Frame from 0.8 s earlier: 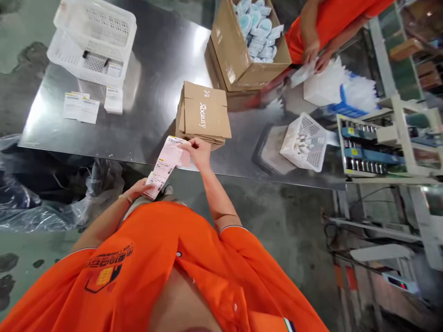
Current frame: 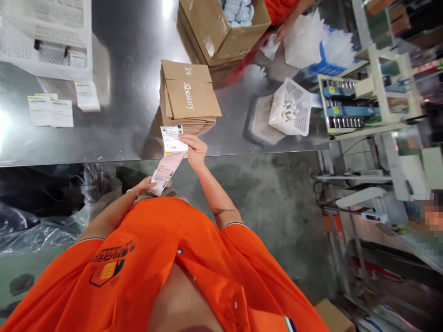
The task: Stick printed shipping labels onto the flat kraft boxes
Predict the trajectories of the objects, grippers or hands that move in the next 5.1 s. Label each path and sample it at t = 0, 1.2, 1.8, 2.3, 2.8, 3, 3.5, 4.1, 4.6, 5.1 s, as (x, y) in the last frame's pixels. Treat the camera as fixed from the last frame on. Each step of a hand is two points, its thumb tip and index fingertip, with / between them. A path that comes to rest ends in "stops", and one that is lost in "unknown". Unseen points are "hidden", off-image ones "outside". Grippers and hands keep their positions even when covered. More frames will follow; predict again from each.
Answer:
strip of shipping labels: (169, 160) (168, 152) (189, 151) (175, 163) (182, 146) (179, 141) (173, 139) (181, 134) (178, 155) (186, 148)
flat kraft box: (190, 90) (190, 90) (190, 90) (190, 90) (190, 90) (190, 90) (190, 90) (242, 109) (228, 129) (228, 129)
printed shipping label: (174, 139) (168, 138) (183, 142) (223, 68) (192, 98) (189, 101) (187, 101) (237, 115) (232, 127) (232, 127)
left hand: (162, 183)/(157, 181) (175, 173)/(167, 158) (194, 152)/(186, 157) (176, 162)/(175, 162) (181, 143)/(177, 126) (179, 137)/(173, 117) (171, 136)/(168, 117) (189, 130)/(158, 110) (170, 140)/(167, 137) (196, 147)/(188, 142)
right hand: (179, 140)/(177, 142) (177, 153)/(176, 155) (203, 139)/(194, 143) (224, 91)/(215, 89) (192, 111)/(186, 111) (191, 117)/(185, 115) (180, 101)/(182, 84) (244, 117)/(246, 115) (181, 151)/(180, 144) (195, 132)/(194, 137)

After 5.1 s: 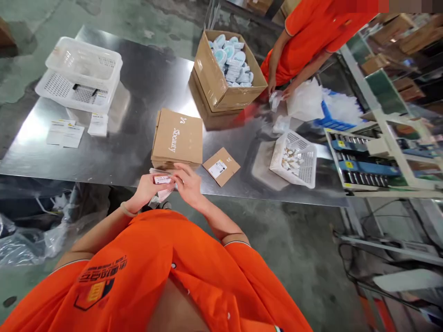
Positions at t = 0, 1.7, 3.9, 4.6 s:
strip of shipping labels: (163, 184) (145, 186) (86, 179) (140, 189)
flat kraft box: (179, 136) (229, 164) stops
left hand: (173, 186)/(170, 178) (148, 191)/(141, 174) (80, 169)/(82, 179) unknown
right hand: (174, 171)/(173, 175) (207, 160)/(211, 152) (100, 156)/(88, 152) (139, 182)/(141, 178)

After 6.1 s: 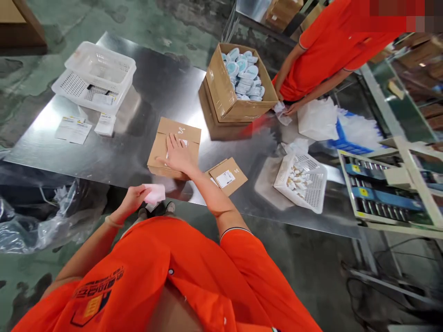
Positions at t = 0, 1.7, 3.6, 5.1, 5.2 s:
strip of shipping labels: (154, 194) (157, 196) (167, 190) (176, 186) (175, 187)
flat kraft box: hidden (178, 147) (231, 162) (235, 186) (235, 186)
left hand: (152, 188)/(145, 193) (151, 184)/(152, 180) (163, 187)/(164, 183) (179, 195)/(177, 190) (176, 195)/(175, 192)
right hand: (158, 151)/(166, 134) (160, 191)/(161, 186) (241, 171)/(240, 169) (184, 139)/(184, 141) (181, 139)/(182, 141)

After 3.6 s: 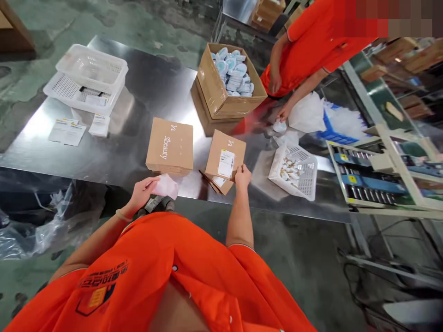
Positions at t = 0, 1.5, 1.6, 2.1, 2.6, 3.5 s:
strip of shipping labels: (165, 186) (173, 182) (173, 183) (162, 186) (173, 189) (160, 186)
flat kraft box: (226, 157) (229, 174) (229, 174) (229, 174) (229, 174) hidden
flat kraft box: (171, 144) (171, 144) (171, 144) (171, 144) (205, 145) (225, 175)
printed shipping label: hidden (173, 149) (172, 152) (171, 148) (208, 152) (224, 178)
left hand: (161, 183)/(161, 180) (176, 190)/(174, 186) (174, 190)/(173, 188) (153, 178)/(151, 169) (165, 177)/(165, 169) (158, 182)/(156, 173)
right hand: (235, 164)/(235, 163) (178, 136)/(179, 138) (176, 137)/(177, 138) (153, 150)/(161, 136) (222, 155)/(218, 155) (159, 182)/(166, 183)

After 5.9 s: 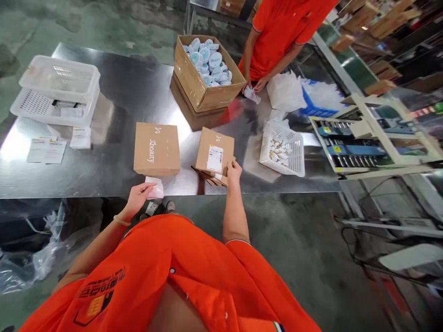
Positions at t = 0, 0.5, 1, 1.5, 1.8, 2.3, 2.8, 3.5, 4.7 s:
strip of shipping labels: (154, 188) (153, 197) (154, 188) (159, 182) (155, 190) (149, 188) (153, 193) (152, 194) (148, 195)
flat kraft box: (157, 147) (157, 147) (157, 147) (157, 147) (157, 147) (157, 149) (208, 149) (217, 167) (217, 167)
printed shipping label: hidden hidden hidden (159, 154) (158, 154) (157, 154) (210, 156) (213, 169) (213, 169)
left hand: (158, 187)/(157, 184) (142, 180)/(140, 180) (159, 186)/(154, 176) (166, 191)/(164, 188) (156, 197)/(153, 202) (145, 177)/(137, 164) (155, 184)/(156, 181) (156, 188)/(153, 178) (145, 189)/(148, 189)

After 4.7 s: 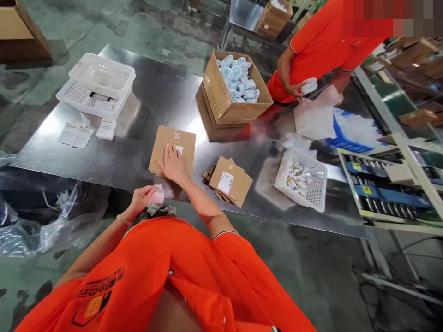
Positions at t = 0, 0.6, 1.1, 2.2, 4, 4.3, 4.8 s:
strip of shipping labels: (156, 195) (162, 193) (161, 191) (165, 184) (165, 190) (160, 187) (159, 191)
flat kraft box: (172, 152) (228, 164) (234, 181) (234, 181) hidden hidden hidden
flat kraft box: hidden (174, 151) (174, 151) (174, 151) (228, 162) (231, 178) (231, 178)
left hand: (155, 188)/(157, 189) (169, 186)/(168, 185) (147, 172)/(146, 173) (170, 182)/(165, 172) (169, 183)/(169, 180) (159, 180)/(156, 171) (166, 189)/(162, 179)
right hand: (158, 158)/(165, 145) (240, 173)/(240, 172) (163, 193)/(164, 184) (169, 178)/(168, 180) (237, 173)/(240, 171) (162, 199)/(167, 199) (158, 180)/(162, 180)

